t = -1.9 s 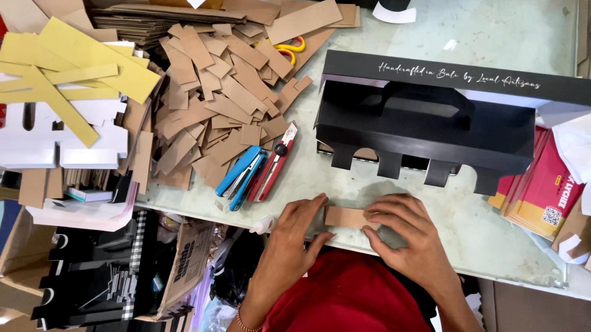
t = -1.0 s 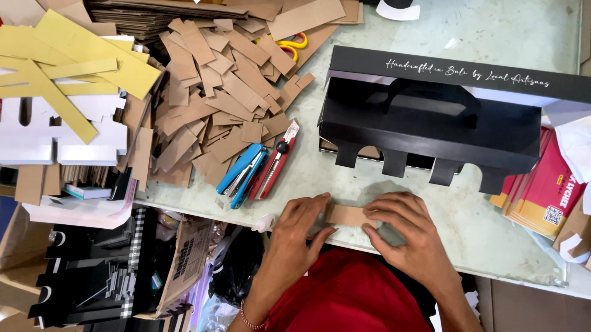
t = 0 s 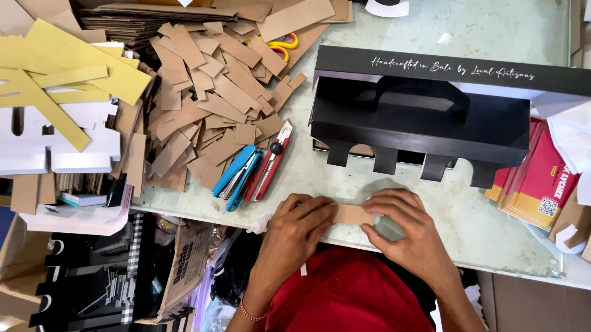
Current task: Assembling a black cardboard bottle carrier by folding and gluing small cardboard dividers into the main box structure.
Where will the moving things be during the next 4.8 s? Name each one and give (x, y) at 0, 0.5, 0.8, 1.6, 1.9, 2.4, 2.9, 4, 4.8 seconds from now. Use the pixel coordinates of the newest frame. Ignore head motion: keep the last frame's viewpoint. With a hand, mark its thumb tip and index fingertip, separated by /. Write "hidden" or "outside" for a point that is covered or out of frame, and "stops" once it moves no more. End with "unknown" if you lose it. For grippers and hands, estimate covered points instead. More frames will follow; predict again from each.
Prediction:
layered brown cardboard divider strip: (349, 215) (354, 222) (358, 258) (353, 262) (361, 245) (359, 241) (364, 238) (367, 229) (365, 221)
left hand: (331, 221)/(336, 206) (340, 240)/(331, 195) (327, 259)/(364, 227) (319, 272)/(382, 235) (322, 250)/(351, 230) (343, 232)/(345, 231) (346, 236)/(349, 231) (338, 226)/(341, 224) (356, 233)/(363, 210)
right hand: (360, 227)/(364, 213) (364, 236)/(371, 221) (377, 265)/(388, 246) (372, 266)/(380, 254) (375, 260)/(386, 242) (365, 256)/(378, 238) (373, 242)/(369, 231) (385, 233)/(385, 222) (375, 225)/(373, 216)

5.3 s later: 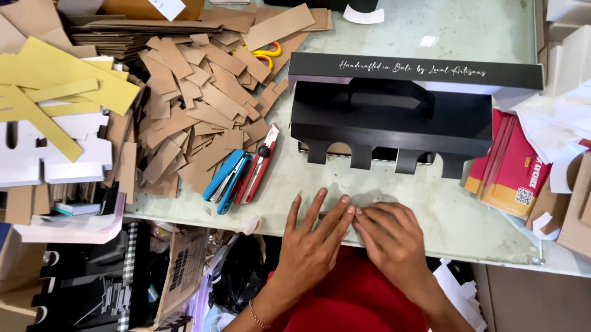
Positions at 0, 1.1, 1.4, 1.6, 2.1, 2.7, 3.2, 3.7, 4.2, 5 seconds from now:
layered brown cardboard divider strip: (351, 217) (410, 301) (406, 298) (382, 223) (369, 204) (369, 204) (379, 206) (313, 193) stops
black cardboard bottle carrier: (394, 112) (394, 112) (394, 112) (394, 112) (394, 112) (379, 130) (385, 132) (383, 137) (387, 129) (388, 127)
small white glue bottle with orange label: (249, 225) (249, 225) (249, 225) (249, 225) (246, 229) (297, 230) (367, 228) (306, 218) (364, 203) (375, 192)
left hand: (343, 229)/(353, 208) (256, 263)/(241, 260) (298, 272)/(271, 266) (283, 265)/(253, 267) (267, 224)/(239, 212) (312, 234)/(295, 219) (374, 235)/(378, 217) (312, 223)/(312, 207) (378, 209)/(356, 204) (394, 193)/(380, 193)
right hand: (356, 221)/(358, 216) (426, 320)/(436, 301) (441, 309)/(420, 286) (414, 244)/(410, 223) (401, 210)/(407, 192) (414, 206)/(422, 215) (417, 206)/(421, 219) (414, 218)/(425, 233) (427, 195)/(424, 184) (429, 196)/(422, 177)

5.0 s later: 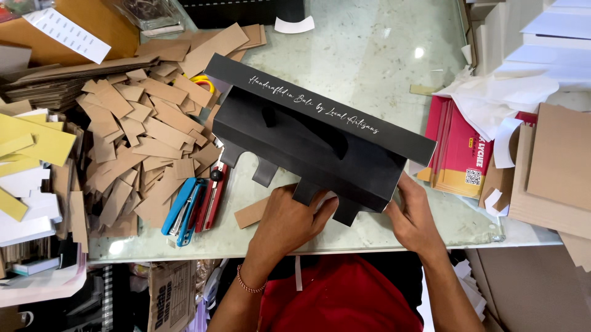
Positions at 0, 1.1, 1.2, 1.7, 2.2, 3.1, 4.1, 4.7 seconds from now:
layered brown cardboard divider strip: (256, 212) (256, 212) (256, 212) (256, 212) (256, 212) (256, 212) (262, 226) (277, 242)
small white glue bottle with orange label: (325, 199) hidden hidden hidden hidden (224, 210) (218, 205) (218, 205)
left hand: (339, 199)/(328, 200) (303, 194)/(301, 183) (319, 190)/(311, 190) (296, 196)/(295, 184) (310, 193)/(303, 201) (228, 220)/(218, 206) (260, 238)/(267, 226) (278, 243)/(282, 230)
right hand: (378, 193)/(371, 175) (383, 192)/(372, 170) (382, 192)/(371, 171) (381, 192)/(372, 168) (385, 191)/(374, 164) (381, 192)/(374, 181) (384, 191)/(380, 168) (388, 187)/(384, 168)

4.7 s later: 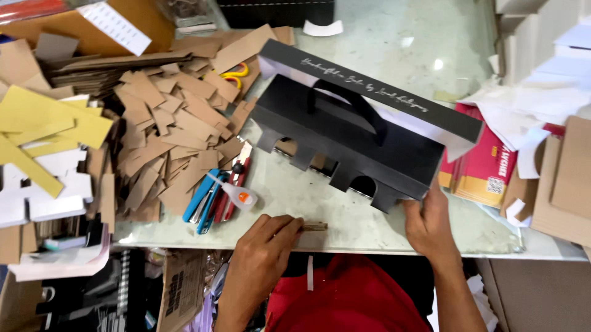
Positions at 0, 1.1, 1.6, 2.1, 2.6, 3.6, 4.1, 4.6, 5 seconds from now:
black cardboard bottle carrier: (351, 127) (340, 131) (338, 139) (347, 138) (357, 137) (357, 138) (358, 139) (350, 131) (348, 130)
left hand: (299, 234)/(303, 222) (349, 188)/(355, 196) (342, 189)/(342, 207) (335, 179)/(342, 201) (334, 179)/(357, 193) (336, 173)/(354, 183) (332, 181)/(343, 193) (351, 210)/(360, 196) (349, 205)/(359, 189)

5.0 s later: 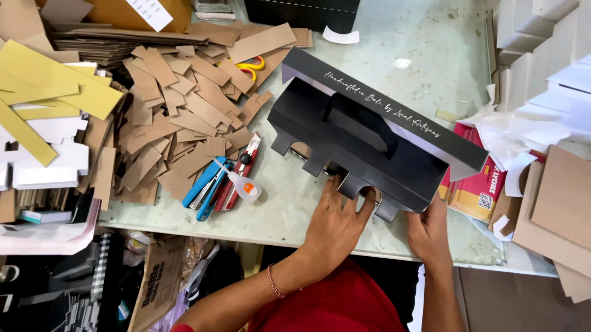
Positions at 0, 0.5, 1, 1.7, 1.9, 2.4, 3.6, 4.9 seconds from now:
black cardboard bottle carrier: (362, 136) (361, 139) (360, 136) (362, 138) (361, 141) (384, 146) hidden (347, 154)
small white glue bottle with orange label: (245, 186) (245, 186) (245, 186) (245, 186) (245, 186) (245, 186) (146, 211) (155, 211)
left hand: (360, 207)/(371, 193) (363, 207)/(374, 197) (361, 208)/(373, 197) (355, 201)/(365, 192) (356, 199)/(362, 195) (285, 218)/(287, 210) (162, 203)/(146, 201) (162, 225)/(121, 222)
right hand: (409, 196)/(406, 181) (409, 196)/(402, 182) (410, 194)/(403, 175) (401, 205)/(396, 193) (402, 208)/(403, 193) (380, 200)/(391, 185) unknown

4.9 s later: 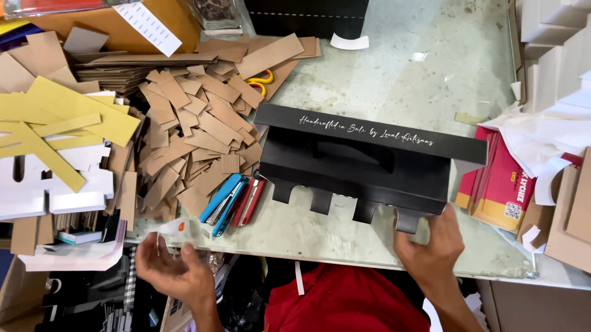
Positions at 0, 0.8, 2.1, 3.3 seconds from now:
black cardboard bottle carrier: (358, 166) (372, 169) (369, 172) (386, 157)
left hand: (182, 243)/(145, 242) (301, 212)/(305, 202) (312, 214)/(319, 199) (229, 204)/(221, 186)
right hand: (408, 220)/(421, 208) (363, 218)/(385, 229) (395, 220)/(406, 209) (380, 198)/(381, 195)

